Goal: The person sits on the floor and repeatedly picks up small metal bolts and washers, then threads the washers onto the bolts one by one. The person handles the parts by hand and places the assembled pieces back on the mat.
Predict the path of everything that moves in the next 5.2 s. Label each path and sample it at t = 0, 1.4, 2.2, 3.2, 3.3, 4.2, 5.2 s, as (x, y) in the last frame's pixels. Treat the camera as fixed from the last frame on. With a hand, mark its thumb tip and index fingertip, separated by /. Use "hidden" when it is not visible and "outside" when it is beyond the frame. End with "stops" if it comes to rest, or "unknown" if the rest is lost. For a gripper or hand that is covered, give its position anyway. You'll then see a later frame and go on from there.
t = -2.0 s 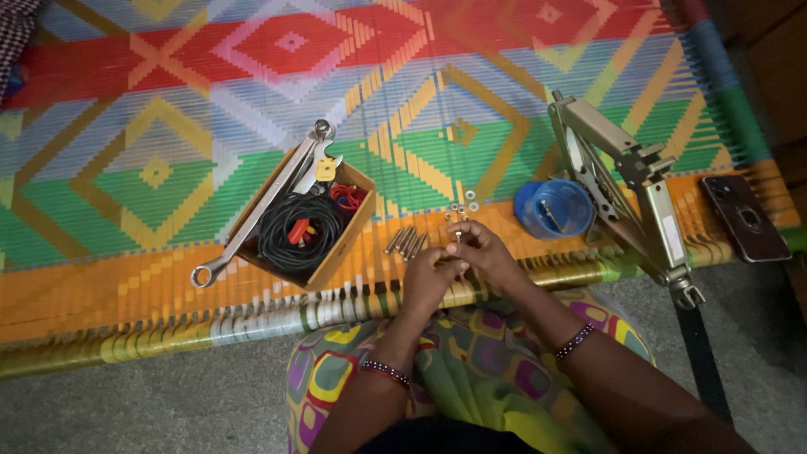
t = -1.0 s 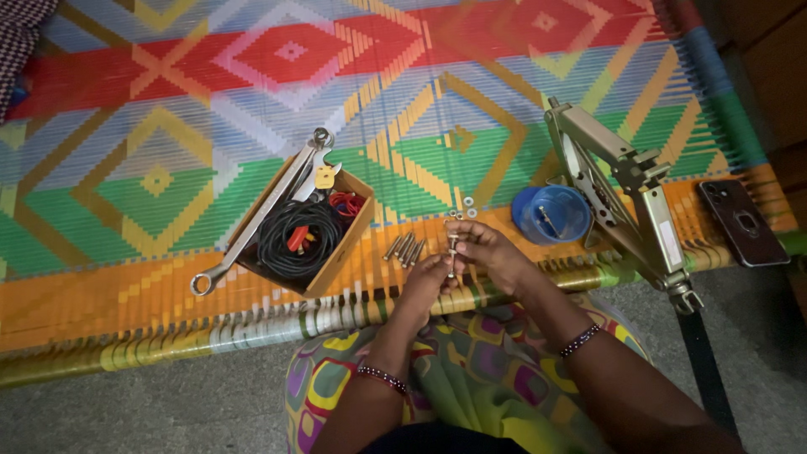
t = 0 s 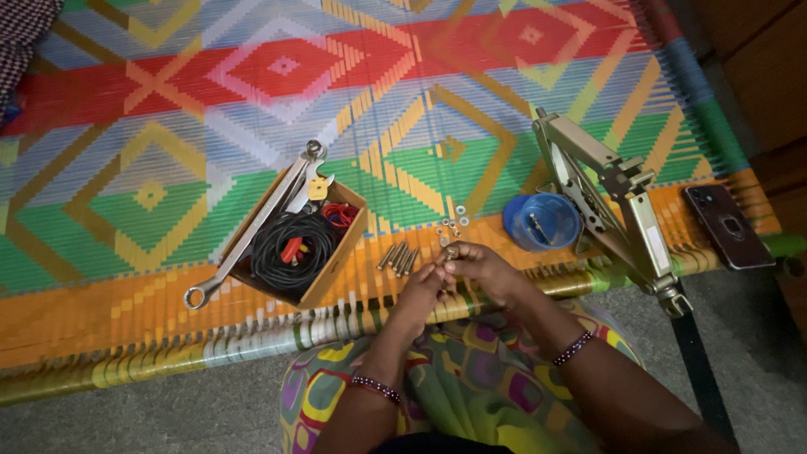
long metal bolt with nut: (445, 261) (444, 274) (433, 276) (432, 274) (441, 268) hidden (539, 233)
left hand: (439, 267)/(453, 271) (422, 258)/(425, 253) (426, 263)/(421, 262) (422, 262)/(418, 260) (419, 258)/(414, 260) (413, 257)/(409, 252) (381, 266)/(375, 247)
right hand: (447, 266)/(441, 264) (449, 251)/(432, 269) (436, 284)/(430, 271) (436, 282)/(433, 274) (446, 276)/(444, 266) (527, 221)/(534, 216) (474, 238)/(462, 209)

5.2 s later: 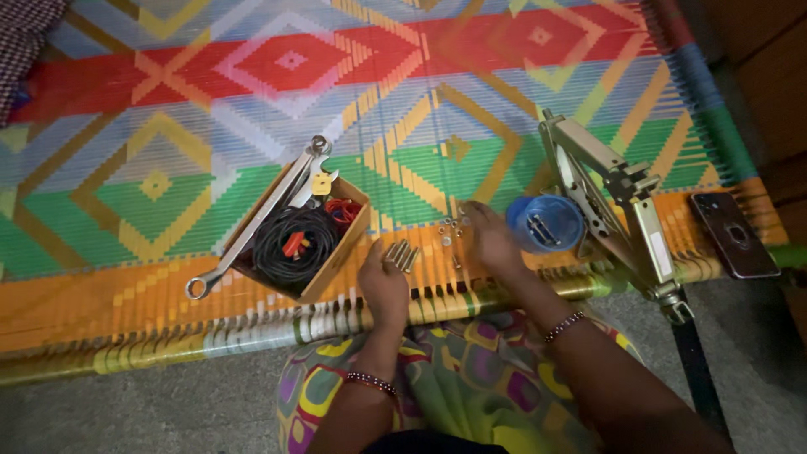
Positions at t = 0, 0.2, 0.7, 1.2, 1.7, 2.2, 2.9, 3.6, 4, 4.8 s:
long metal bolt: (411, 259) (411, 259) (411, 259) (411, 259) (411, 259) (411, 259) (421, 269) (411, 253) (406, 244) (384, 238)
left hand: (384, 258)/(379, 239) (388, 261)/(385, 243) (389, 255)/(391, 246) (387, 257)/(389, 247) (386, 256)/(388, 246) (410, 270)/(409, 266) (409, 275)/(407, 267) (421, 275)/(421, 273) (401, 245)/(403, 243) (387, 243)/(386, 236)
right hand: (478, 233)/(467, 205) (460, 246)/(448, 214) (483, 232)/(470, 221) (467, 236)/(471, 223) (472, 238)/(463, 225) (473, 238)/(472, 228) (478, 250)/(479, 248) (457, 266)/(465, 263) (464, 268)/(467, 267) (472, 253)/(473, 248)

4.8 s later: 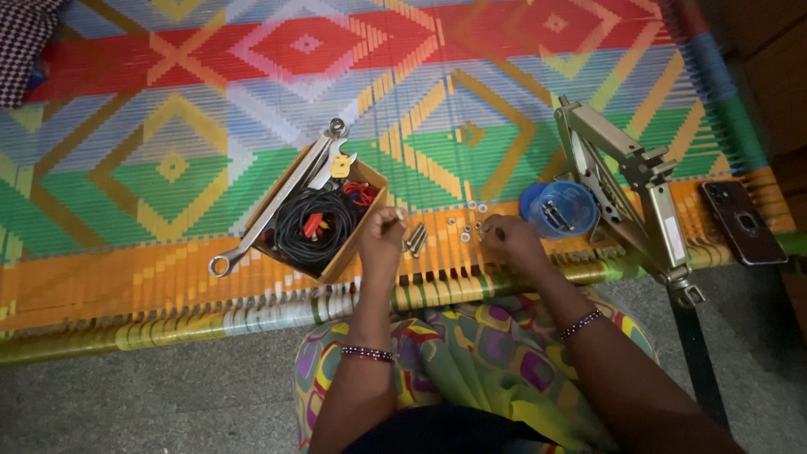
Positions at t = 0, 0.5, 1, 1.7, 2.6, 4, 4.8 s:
long metal bolt: (400, 217) (431, 239) (440, 251) (440, 249) (441, 250) (449, 242) (443, 247)
left hand: (403, 222)/(402, 215) (435, 245)/(428, 240) (443, 255)/(439, 246) (445, 254)/(441, 245) (443, 252)/(443, 244) (451, 252)/(449, 233) (439, 230)/(447, 233)
right hand: (487, 234)/(487, 229) (487, 239)/(485, 233) (477, 254)/(481, 248) (476, 250)/(480, 238) (490, 254)/(488, 239) (480, 236)/(475, 222) (492, 230)/(484, 225)

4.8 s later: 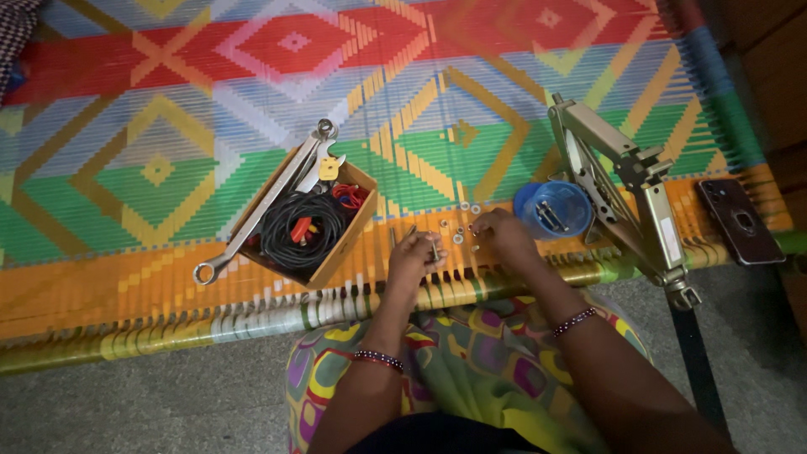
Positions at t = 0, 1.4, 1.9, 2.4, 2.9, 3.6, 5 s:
left hand: (430, 234)/(438, 237) (424, 237)/(438, 239) (435, 240)/(441, 238) (433, 245)/(438, 240) (438, 252)/(442, 240) stops
right hand: (484, 233)/(475, 228) (478, 243)/(463, 234) (468, 224)/(473, 220) (443, 251)/(447, 245) (455, 236)/(458, 234) (451, 246)/(446, 235) (468, 224)/(463, 218)

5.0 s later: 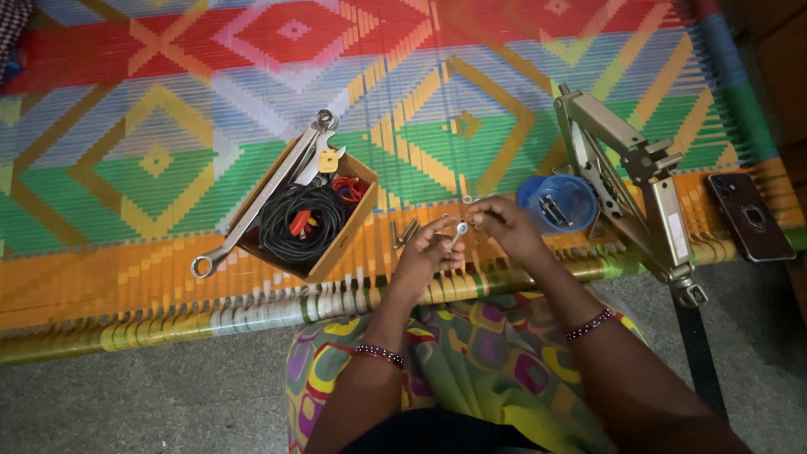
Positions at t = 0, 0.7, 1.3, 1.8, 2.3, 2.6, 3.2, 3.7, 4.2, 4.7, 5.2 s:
long metal bolt: (455, 240) (456, 239) (453, 234) (441, 241) (440, 239) (437, 238) (406, 218) (428, 232) (442, 240) (448, 238) (451, 239)
flat metal washer: (462, 228) (465, 232) (475, 233) (482, 234) (479, 240) (477, 242) (477, 242) (477, 242) (477, 242) hidden hidden
small metal nut: hidden hidden hidden hidden hidden (479, 223) (481, 222) (483, 218) (486, 214) (465, 230) (457, 234)
left hand: (449, 240)/(453, 221) (450, 239)/(449, 216) (448, 241)/(455, 221) (450, 241)/(449, 239) (450, 241)/(444, 237) (445, 238)/(440, 232) (411, 217)/(411, 213) (438, 231)/(427, 234) (450, 241)/(448, 235) (453, 244)/(447, 233) (456, 246)/(451, 239)
right hand: (476, 216)/(471, 211) (466, 221)/(456, 230) (494, 212)/(485, 209) (486, 234)/(482, 234) (484, 235)/(477, 233) (499, 223)/(492, 216) (481, 227)/(486, 219) (482, 228)/(482, 219) (485, 216)/(485, 213) (469, 233)/(461, 223) (462, 239)/(456, 227)

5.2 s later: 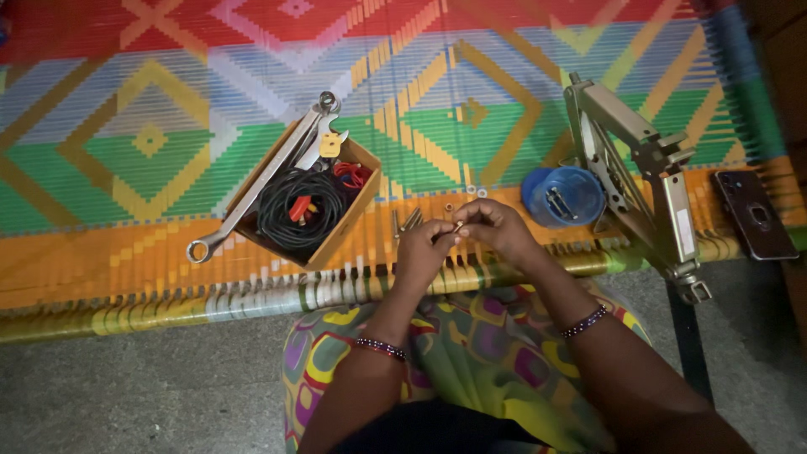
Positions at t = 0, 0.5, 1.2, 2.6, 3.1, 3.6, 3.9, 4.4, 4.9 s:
left hand: (457, 236)/(453, 230) (458, 238)/(454, 232) (462, 240)/(457, 232) (453, 237)/(450, 229) (451, 237)/(446, 230) (451, 237)/(447, 232) (447, 234)/(450, 234) (447, 236)/(455, 246) (447, 238)/(454, 248)
right hand: (464, 230)/(458, 217) (461, 232)/(459, 224) (468, 212)/(474, 224) (477, 214)/(474, 212) (473, 227)/(461, 218) (472, 229)/(462, 217) (473, 226)/(465, 219) (474, 227)/(464, 222) (467, 227)/(461, 221)

